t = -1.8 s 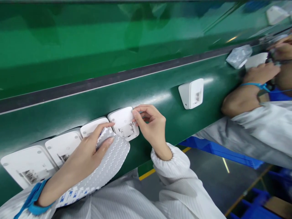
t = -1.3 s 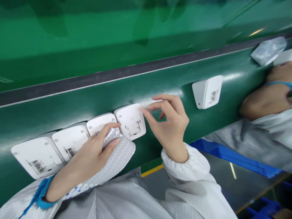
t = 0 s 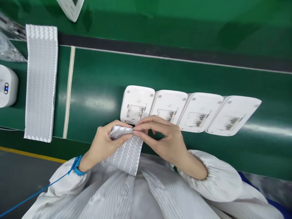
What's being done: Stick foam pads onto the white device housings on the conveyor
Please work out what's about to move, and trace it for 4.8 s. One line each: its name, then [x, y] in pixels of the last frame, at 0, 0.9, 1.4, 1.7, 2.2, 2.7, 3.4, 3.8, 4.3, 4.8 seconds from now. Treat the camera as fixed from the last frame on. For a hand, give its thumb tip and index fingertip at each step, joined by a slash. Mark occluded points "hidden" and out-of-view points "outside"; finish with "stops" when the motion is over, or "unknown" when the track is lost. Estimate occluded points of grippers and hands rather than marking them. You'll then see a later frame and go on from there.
sheet of foam pads: [126, 151] [115, 147] [120, 149] [120, 147] [122, 139] [118, 128] [130, 142] [130, 149] [130, 150] [138, 154]
white device housing: [137, 105] [137, 105] [137, 105] [137, 105] [129, 97] outside outside stops
left hand: [133, 135]/[131, 129] [120, 131]/[120, 127] [127, 132]/[129, 123] [127, 131]/[129, 123] [123, 124]/[117, 99] [128, 114]/[127, 103] [143, 126]/[142, 122] [139, 132]/[139, 125] [141, 133]/[140, 128] [150, 136]/[152, 133]
right hand: [135, 131]/[133, 131] [129, 121]/[131, 122] [145, 123]/[143, 123] [144, 123]/[141, 123] [133, 102]/[139, 80] outside [158, 123]/[157, 124] [159, 123]/[155, 124] [158, 127]/[159, 127] [166, 137]/[166, 136]

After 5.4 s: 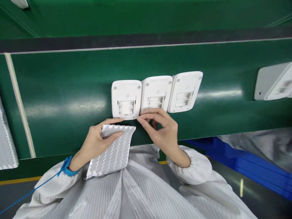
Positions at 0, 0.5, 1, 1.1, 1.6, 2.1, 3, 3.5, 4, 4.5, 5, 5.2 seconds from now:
sheet of foam pads: [112, 151] [111, 149] [101, 131] [100, 130] [105, 128] [104, 144] [106, 146] [107, 146] [112, 147] [115, 143] stops
white device housing: [126, 99] [126, 99] [104, 87] [96, 69] outside stops
white device housing: [156, 94] [156, 94] [156, 94] [156, 94] [156, 94] [133, 94] stops
left hand: [121, 132]/[122, 122] [121, 131]/[122, 119] [106, 116]/[99, 92] [103, 114]/[99, 90] [113, 112]/[112, 104] [112, 123]/[114, 120] [115, 125]/[116, 121] [115, 125]/[117, 121] [124, 126]/[128, 122] [124, 124]/[128, 113] [125, 124]/[123, 100] [126, 126]/[119, 93]
right hand: [140, 120]/[138, 121] [137, 115]/[141, 120] [110, 94]/[102, 67] [106, 68]/[90, 37] [131, 23]/outside [124, 105]/[122, 101] [129, 112]/[126, 114] [129, 112]/[127, 114] [135, 124]/[132, 123] [145, 113]/[143, 114] [142, 113]/[147, 113] [148, 105]/[152, 94]

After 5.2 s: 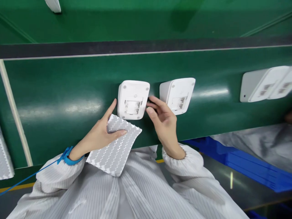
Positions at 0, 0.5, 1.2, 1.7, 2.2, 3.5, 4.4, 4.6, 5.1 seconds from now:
sheet of foam pads: [115, 147] [115, 139] [116, 142] [112, 153] [113, 154] [120, 156] [121, 157] [121, 157] [117, 154]
white device housing: [133, 100] outside outside stops
white device housing: [177, 96] [177, 96] [175, 96] [132, 102] stops
left hand: [126, 130]/[117, 98] [125, 123]/[124, 101] [128, 124]/[126, 120] [122, 131]/[123, 127] [121, 132]/[122, 127] [130, 135]/[133, 127] [130, 137]/[136, 127] [131, 137]/[136, 128] [124, 134]/[126, 123]
right hand: [146, 110]/[149, 98] [158, 13]/outside [179, 89]/[193, 72] [129, 130]/[127, 129] [130, 121]/[127, 122] [137, 131]/[139, 131] [138, 130]/[138, 130] [139, 130]/[139, 129] [146, 119]/[145, 119]

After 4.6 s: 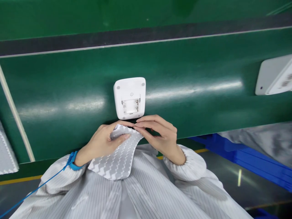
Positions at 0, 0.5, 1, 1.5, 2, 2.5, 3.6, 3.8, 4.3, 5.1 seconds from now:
sheet of foam pads: [117, 155] [114, 152] [114, 151] [116, 141] [116, 135] [113, 127] [132, 118] [130, 134] [100, 147] [96, 142]
white device housing: [130, 99] [130, 99] [130, 99] [130, 99] [128, 99] [130, 72] outside stops
white device housing: [275, 75] [275, 75] [275, 75] [275, 75] [275, 75] [275, 75] [250, 69] [178, 84] [104, 100] [104, 100]
white device housing: outside outside outside outside outside outside outside [218, 72] [128, 93] [128, 93]
left hand: [128, 134]/[134, 125] [122, 131]/[125, 121] [122, 129]/[126, 121] [117, 123]/[107, 95] [120, 118]/[111, 92] [121, 107]/[117, 88] [150, 104]/[127, 93] [150, 110]/[131, 90] [92, 126]/[86, 104] [93, 121]/[99, 114]
right hand: [136, 127]/[136, 127] [144, 115]/[143, 116] [143, 115]/[143, 118] [149, 89]/[148, 83] [146, 89]/[144, 83] [137, 60]/[142, 12] [276, 58]/outside [196, 83]/[242, 59] unknown

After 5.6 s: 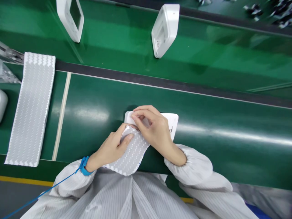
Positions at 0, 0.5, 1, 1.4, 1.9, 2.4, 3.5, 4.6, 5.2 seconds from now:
sheet of foam pads: [130, 152] [130, 152] [135, 154] [143, 152] [143, 151] [145, 153] [146, 152] [146, 157] [135, 167]
left hand: [131, 135]/[136, 130] [132, 135]/[135, 130] [138, 138]/[141, 134] [146, 136]/[140, 138] [146, 136]/[146, 134] [150, 136]/[147, 137] [149, 135]/[148, 134] [149, 141]/[151, 139] [143, 152]/[139, 146]
right hand: [134, 116]/[132, 117] [134, 115]/[131, 119] [143, 134]/[141, 134] [154, 116]/[153, 118] [155, 119]/[156, 122] [156, 130]/[158, 131] [163, 119]/[160, 118] [160, 138]/[161, 139] [183, 121]/[181, 122]

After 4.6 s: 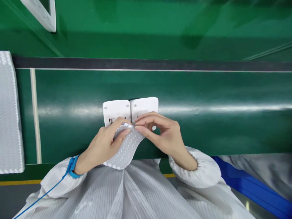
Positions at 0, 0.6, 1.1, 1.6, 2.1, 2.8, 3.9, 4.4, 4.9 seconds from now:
sheet of foam pads: [125, 148] [118, 159] [116, 160] [107, 164] [102, 164] [102, 164] [106, 157] [97, 149] [99, 146]
white device housing: [117, 113] [117, 113] [117, 113] [117, 113] [117, 113] [117, 113] [111, 115] [71, 47] outside
left hand: [127, 131]/[130, 129] [126, 143]/[122, 137] [124, 144]/[124, 137] [115, 145]/[116, 140] [108, 147]/[108, 141] [108, 146]/[110, 141] [113, 144]/[100, 114] [98, 132]/[98, 107] [108, 129]/[107, 125]
right hand: [136, 127]/[136, 128] [161, 104]/[160, 106] [161, 102]/[161, 105] [117, 144]/[117, 143] [115, 137]/[113, 138] [114, 143]/[114, 142] [124, 121]/[126, 107] [94, 60]/[81, 36] [100, 88]/[100, 81]

